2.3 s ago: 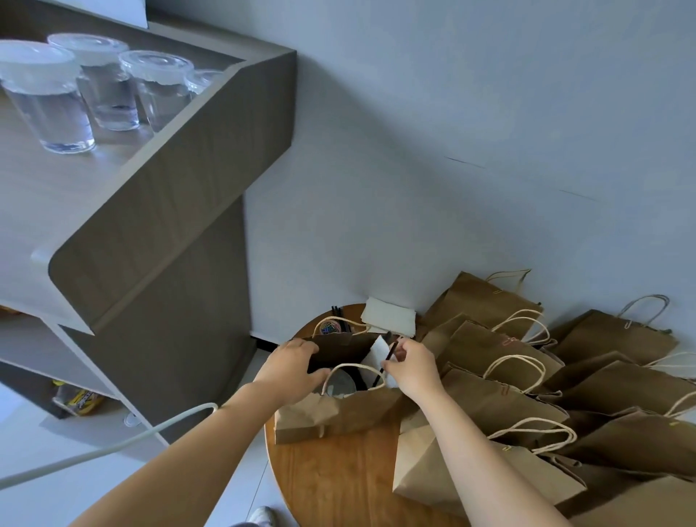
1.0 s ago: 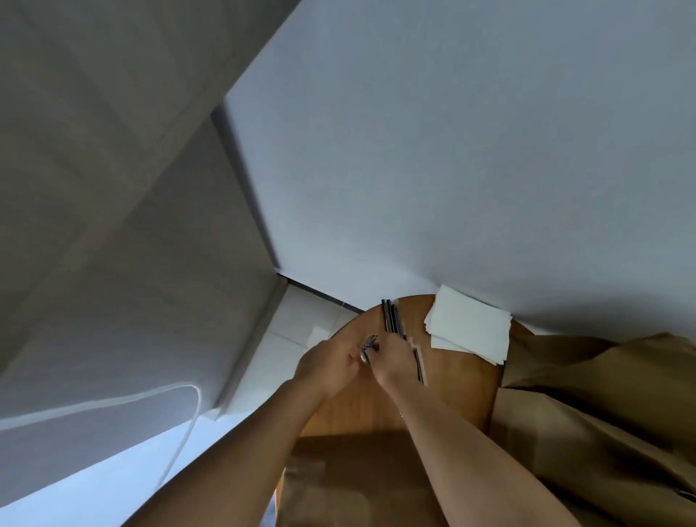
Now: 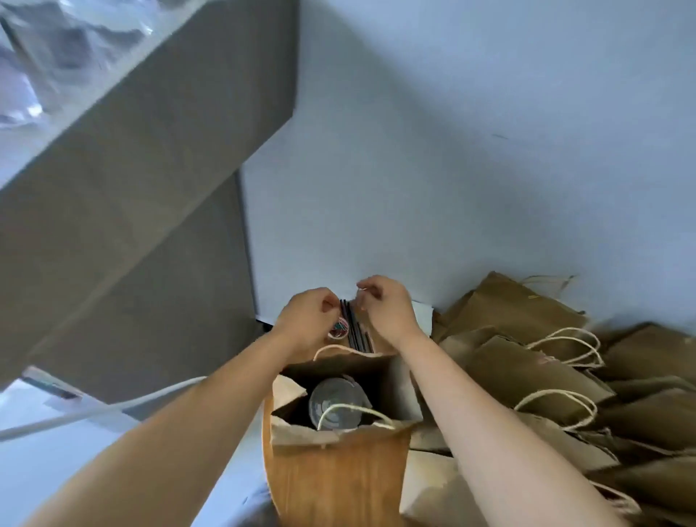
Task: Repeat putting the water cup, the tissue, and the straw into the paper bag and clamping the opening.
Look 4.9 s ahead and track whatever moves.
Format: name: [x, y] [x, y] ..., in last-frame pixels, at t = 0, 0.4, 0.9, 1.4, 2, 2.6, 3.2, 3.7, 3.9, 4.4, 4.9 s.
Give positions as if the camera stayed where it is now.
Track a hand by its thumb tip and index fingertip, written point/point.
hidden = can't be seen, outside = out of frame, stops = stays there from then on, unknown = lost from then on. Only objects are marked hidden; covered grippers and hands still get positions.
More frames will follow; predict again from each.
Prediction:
brown paper bag: [343, 404] [341, 419] [344, 423] [343, 419] [340, 413] [341, 415] [337, 415] [348, 417] [348, 428] [395, 522] outside
blue paper clip: [362, 291] [384, 391] [375, 484] [352, 442] [349, 385] [352, 387] [351, 390] [350, 393] [350, 395] [451, 470] outside
left hand: [335, 305]/[338, 301] [304, 423]/[300, 346] [347, 406]/[326, 325] [335, 379]/[340, 385] [336, 379]/[341, 387] [340, 374]/[342, 384] [342, 373]/[338, 378] [304, 395]/[305, 399] [300, 403]/[288, 426] [383, 467]/[360, 472] outside
right hand: [363, 293]/[353, 287] [392, 360]/[382, 357] [378, 436]/[370, 445] [364, 416]/[355, 417] [357, 370]/[344, 367] [357, 371]/[344, 365] [356, 403]/[346, 371] [401, 423]/[439, 372] [405, 451]/[446, 392] outside/[528, 474] outside

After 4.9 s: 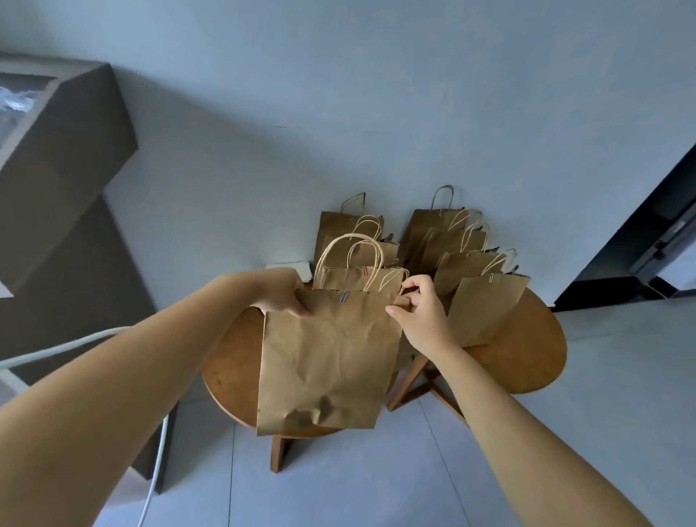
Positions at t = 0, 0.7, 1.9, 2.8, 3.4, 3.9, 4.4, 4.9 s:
brown paper bag: [326, 359] [482, 361] [535, 289] [476, 241] [487, 237] [493, 231] stops
blue paper clip: [344, 296] [514, 313] [554, 254] [517, 227] [497, 211] [497, 211] hidden hidden
left hand: [309, 315]/[300, 312] [486, 330]/[471, 327] [534, 257]/[526, 262] [469, 207]/[467, 214] [491, 204]/[485, 205] [524, 215]/[514, 214] [493, 307]/[473, 298] [325, 257]/[306, 251]
right hand: [385, 305]/[397, 286] [552, 320]/[555, 319] [581, 254]/[579, 255] [506, 213]/[504, 214] [518, 210]/[512, 207] [536, 217]/[525, 215] [510, 281]/[495, 284] [348, 242]/[328, 239]

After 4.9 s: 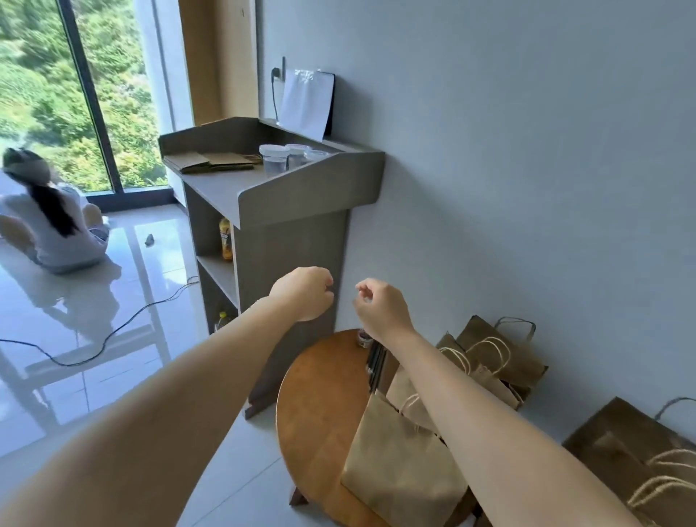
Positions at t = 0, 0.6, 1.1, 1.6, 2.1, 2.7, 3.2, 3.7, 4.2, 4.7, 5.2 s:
brown paper bag: [212, 161] [212, 161] [212, 161] [212, 161] [212, 161] [198, 160] [204, 164] [186, 181] [155, 209] [186, 206] [196, 218]
left hand: [328, 287]/[329, 279] [288, 187]/[296, 183] [247, 162]/[255, 162] [232, 161]/[236, 156] [222, 165]/[219, 162] [210, 143]/[198, 144] [206, 138]/[214, 134] [193, 125]/[204, 134] [157, 180]/[146, 184] [191, 209]/[183, 216] [206, 217]/[210, 223]
right hand: [360, 295]/[355, 285] [302, 204]/[299, 202] [252, 161]/[255, 162] [240, 158]/[242, 161] [228, 159]/[230, 161] [218, 156]/[214, 158] [206, 159]/[202, 151] [188, 175]/[197, 170] [178, 213]/[194, 213] [187, 185]/[218, 221] [203, 228]/[208, 233]

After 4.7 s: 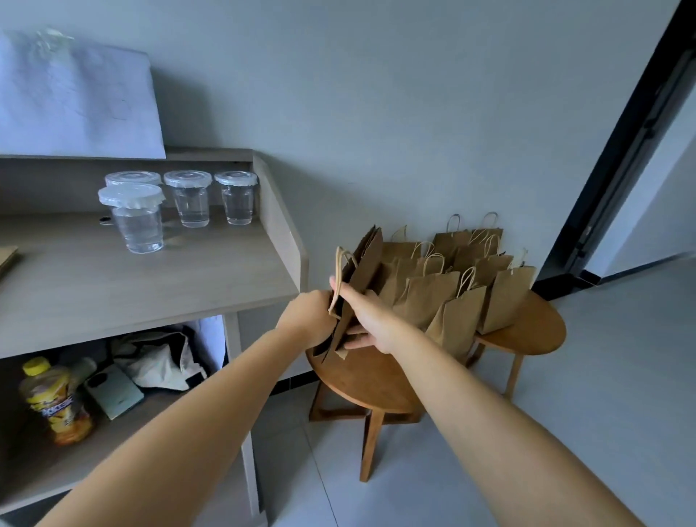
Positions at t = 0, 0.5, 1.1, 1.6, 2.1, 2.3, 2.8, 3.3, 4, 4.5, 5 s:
brown paper bag: [350, 296] [355, 302] [371, 336] [365, 337] [360, 345] [356, 344] [359, 338] [348, 354] stops
clear lidded cup of water: [137, 217] [137, 217] [137, 217] [137, 217] [137, 217] [137, 217] [137, 217] [137, 217] [141, 217] [144, 224] [178, 254]
left hand: [327, 303]/[331, 318] [319, 305]/[325, 307] [331, 316]/[332, 320] [330, 313]/[328, 321] [342, 312]/[337, 323] [340, 313]/[336, 323] [359, 299]/[349, 304] [326, 226]/[333, 227] [145, 221]/[102, 217] [164, 220]/[135, 209] [198, 254]/[167, 236]
right hand: [328, 274]/[343, 293] [378, 299]/[372, 303] [405, 329]/[408, 323] [394, 324]/[395, 329] [384, 314]/[382, 319] [380, 315]/[381, 313] [377, 297]/[380, 302] [336, 232]/[341, 242] [125, 200]/[149, 181] [108, 199]/[135, 184] [131, 237]/[167, 211]

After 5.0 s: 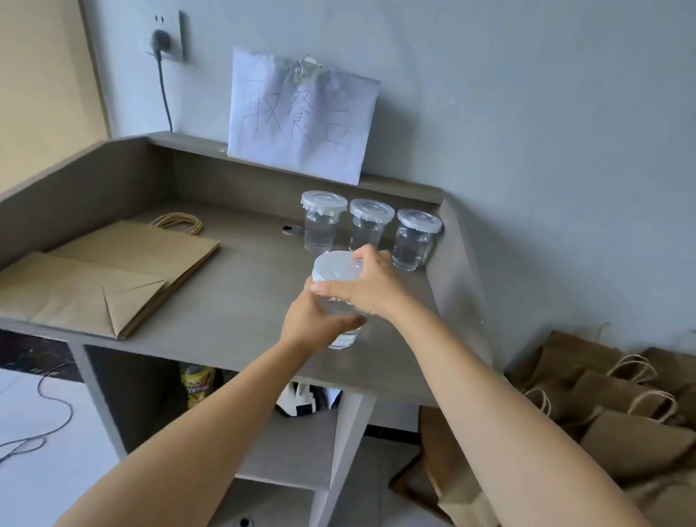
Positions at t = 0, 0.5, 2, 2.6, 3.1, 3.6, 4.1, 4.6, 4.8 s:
brown paper bag: [457, 478] [457, 478] [497, 455] [491, 458] [487, 454] [489, 468] [490, 481] stops
clear lidded cup of water: [340, 299] [432, 390] [530, 360] [501, 433] [492, 476] [494, 481] [516, 465] [528, 455] [528, 455]
left hand: [364, 315]/[339, 280] [500, 452]/[486, 432] [551, 469]/[493, 408] [544, 475]/[488, 402] [519, 451]/[493, 403] [527, 471]/[484, 403] [524, 397]/[506, 401] [502, 372]/[496, 374] [486, 373]/[482, 376]
right hand: [310, 283]/[350, 256] [483, 451]/[501, 367] [582, 367]/[587, 333] [553, 454]/[520, 408] [512, 459]/[485, 426] [518, 486]/[485, 445] [520, 446]/[510, 443] [529, 382]/[525, 387] [507, 379]/[508, 388]

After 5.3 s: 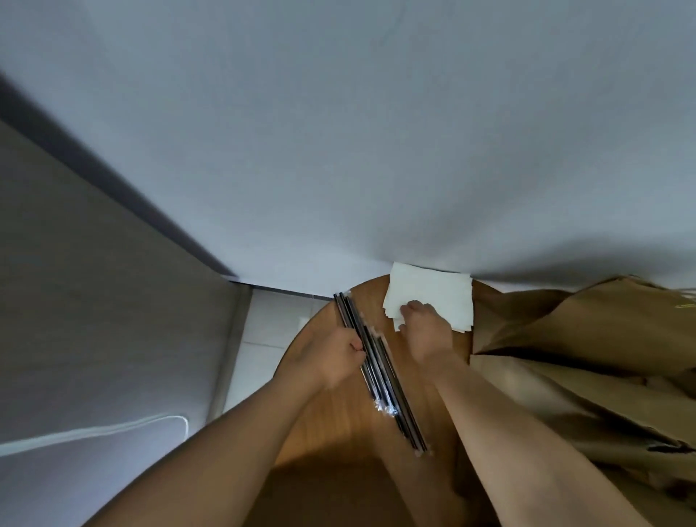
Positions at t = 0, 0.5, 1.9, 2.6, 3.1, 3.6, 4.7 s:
brown paper bag: [332, 494] [332, 494] [332, 494] [332, 494] [332, 494] outside outside
white tissue: [431, 294] [430, 295] [369, 346] outside outside outside hidden
black wrapped straw: hidden hidden [405, 374] outside hidden outside hidden
left hand: [363, 347]/[362, 354] [365, 346]/[367, 350] [361, 345]/[362, 317] outside outside outside [295, 463]/[302, 439]
right hand: [410, 317]/[405, 315] [413, 311]/[404, 308] [408, 342]/[408, 347] outside unknown

